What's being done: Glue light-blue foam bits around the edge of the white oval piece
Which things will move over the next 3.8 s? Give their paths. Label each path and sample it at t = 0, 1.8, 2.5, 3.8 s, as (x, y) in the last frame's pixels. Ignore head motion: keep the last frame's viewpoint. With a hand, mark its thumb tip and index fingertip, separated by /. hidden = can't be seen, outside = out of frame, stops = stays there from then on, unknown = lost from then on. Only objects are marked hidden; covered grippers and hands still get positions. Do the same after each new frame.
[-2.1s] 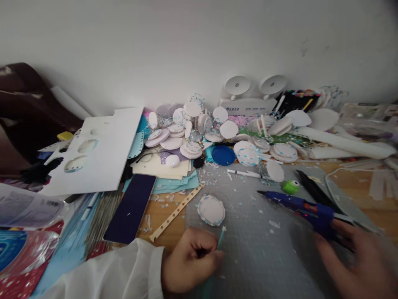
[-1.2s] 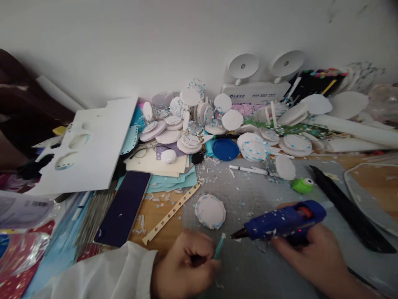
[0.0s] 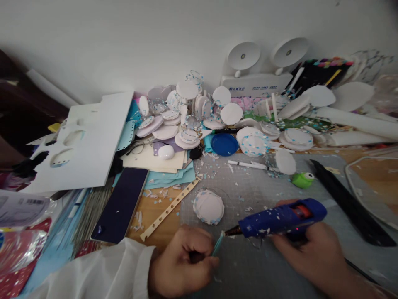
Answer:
blue hot glue gun: (286, 218) (340, 217) stops
teal tweezers: (216, 248) (214, 271) (333, 237) (257, 215)
tiny light-blue foam bit: (223, 234) (211, 222) hidden (225, 219)
left hand: (230, 264)/(190, 265) (225, 248)/(209, 280) (213, 253)/(223, 239) (216, 224)/(214, 225)
right hand: (274, 222)/(274, 217) (273, 287)/(255, 287) (278, 215)/(269, 215) (247, 214)/(248, 220)

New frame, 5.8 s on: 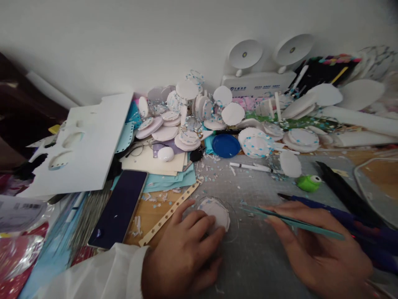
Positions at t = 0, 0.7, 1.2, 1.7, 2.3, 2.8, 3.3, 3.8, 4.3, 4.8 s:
teal tweezers: (295, 223) (316, 228) (250, 183) (253, 173) (288, 171) (338, 168) (223, 178) (235, 176) (231, 177) (228, 180)
white oval piece with blue-trimmed edge: (213, 218) (214, 218) (208, 220) (203, 223) (215, 221) (207, 242) (203, 237) (207, 238) (204, 232) (204, 232)
left hand: (221, 255)/(227, 234) (222, 253)/(228, 231) (204, 251)/(227, 238) (201, 255)/(221, 238) (203, 243)/(219, 238) (205, 258)/(215, 260) (202, 264)/(227, 245) (217, 264)/(222, 223) (216, 262)/(222, 231) (216, 260)/(220, 221)
right hand: (271, 218)/(271, 214) (280, 216)/(277, 214) (240, 181)/(241, 183) (239, 174)/(241, 176) unknown

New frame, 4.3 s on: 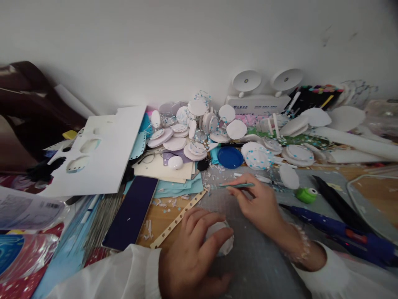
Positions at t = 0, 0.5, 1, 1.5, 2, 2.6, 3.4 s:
teal tweezers: (238, 185) (234, 188) (235, 185) (263, 210) (256, 227) (263, 236) (262, 231)
tiny light-blue foam bit: hidden hidden hidden (231, 216) (221, 234) (219, 235) (223, 240)
left hand: (224, 265)/(232, 233) (225, 263)/(229, 223) (227, 266)/(230, 226) (235, 264)/(226, 221) (225, 234)/(225, 235) (224, 236)/(225, 242) (225, 242)/(226, 248)
right hand: (231, 185)/(230, 186) (228, 187)/(227, 187) (228, 185)/(228, 187) (262, 208)/(264, 208) (254, 224)/(258, 224) (252, 240)/(263, 236) (255, 233)/(262, 229)

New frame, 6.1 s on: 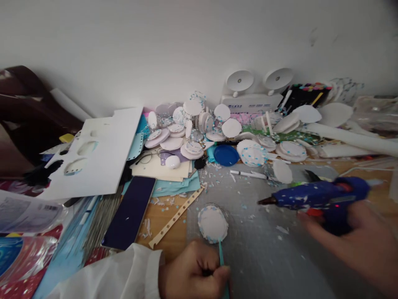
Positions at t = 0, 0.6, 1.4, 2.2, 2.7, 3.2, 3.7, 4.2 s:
blue hot glue gun: (323, 198) (273, 219) (271, 222) (317, 210) (326, 214) (340, 221) stops
teal tweezers: (223, 267) (225, 263) (226, 265) (226, 264) (224, 267) (224, 276) (224, 263) (286, 231)
tiny light-blue foam bit: (220, 239) (226, 242) (227, 245) (227, 246) (223, 245) (215, 240) (212, 233) (241, 215)
left hand: (241, 279)/(207, 296) (236, 277)/(203, 283) (236, 282)/(201, 282) (235, 283)/(200, 281) (242, 290)/(203, 289) (230, 259)/outside (225, 246)/(210, 296) (222, 252)/(223, 232)
right hand: (304, 212)/(319, 217) (268, 224)/(273, 233) (270, 223)/(275, 234) (290, 211)/(299, 212) unknown

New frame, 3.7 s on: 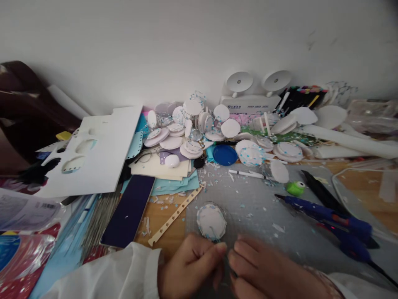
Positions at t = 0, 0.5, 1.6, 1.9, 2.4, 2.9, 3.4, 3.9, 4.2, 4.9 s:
teal tweezers: (223, 259) (282, 228) (263, 254) (263, 258) (263, 245) (262, 244) (294, 213) (298, 210) (280, 196) (227, 180)
tiny light-blue foam bit: (211, 230) (239, 213) (225, 231) (225, 232) hidden hidden hidden hidden hidden hidden
left hand: (223, 242)/(209, 291) (221, 249)/(221, 230) (220, 235)/(220, 230) (220, 236)/(221, 231) (220, 233)/(218, 234) (220, 237)/(225, 231) (220, 236)/(226, 233) (219, 236)/(224, 233) (220, 239)/(225, 229) (201, 222)/(196, 235)
right hand: (232, 267)/(237, 289) (270, 213)/(282, 226) (253, 246)/(254, 253) (252, 250)/(258, 260) (251, 238)/(256, 243) (250, 236)/(255, 241) (284, 203)/(287, 206) (274, 199)/(278, 195) (262, 193)/(262, 193) (219, 178)/(222, 181)

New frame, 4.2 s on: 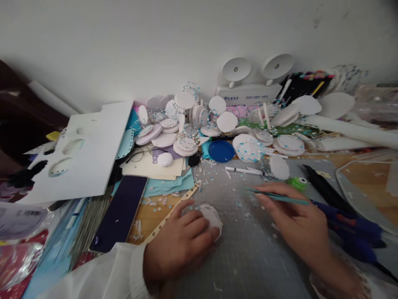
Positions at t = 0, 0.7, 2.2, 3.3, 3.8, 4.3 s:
teal tweezers: (279, 197) (222, 180) (228, 186) (259, 228) (254, 202) (262, 213)
tiny light-blue foam bit: hidden hidden hidden (212, 224) (216, 219) (219, 214)
left hand: (215, 243)/(220, 233) (191, 230)/(187, 242) (186, 227)/(197, 222) (211, 242)/(209, 227) (203, 227)/(211, 227) (202, 226)/(210, 227)
right hand: (259, 194)/(260, 194) (214, 178)/(217, 181) (219, 184)/(222, 186) (245, 228)/(257, 233) (242, 201)/(246, 204) (254, 211)/(263, 214)

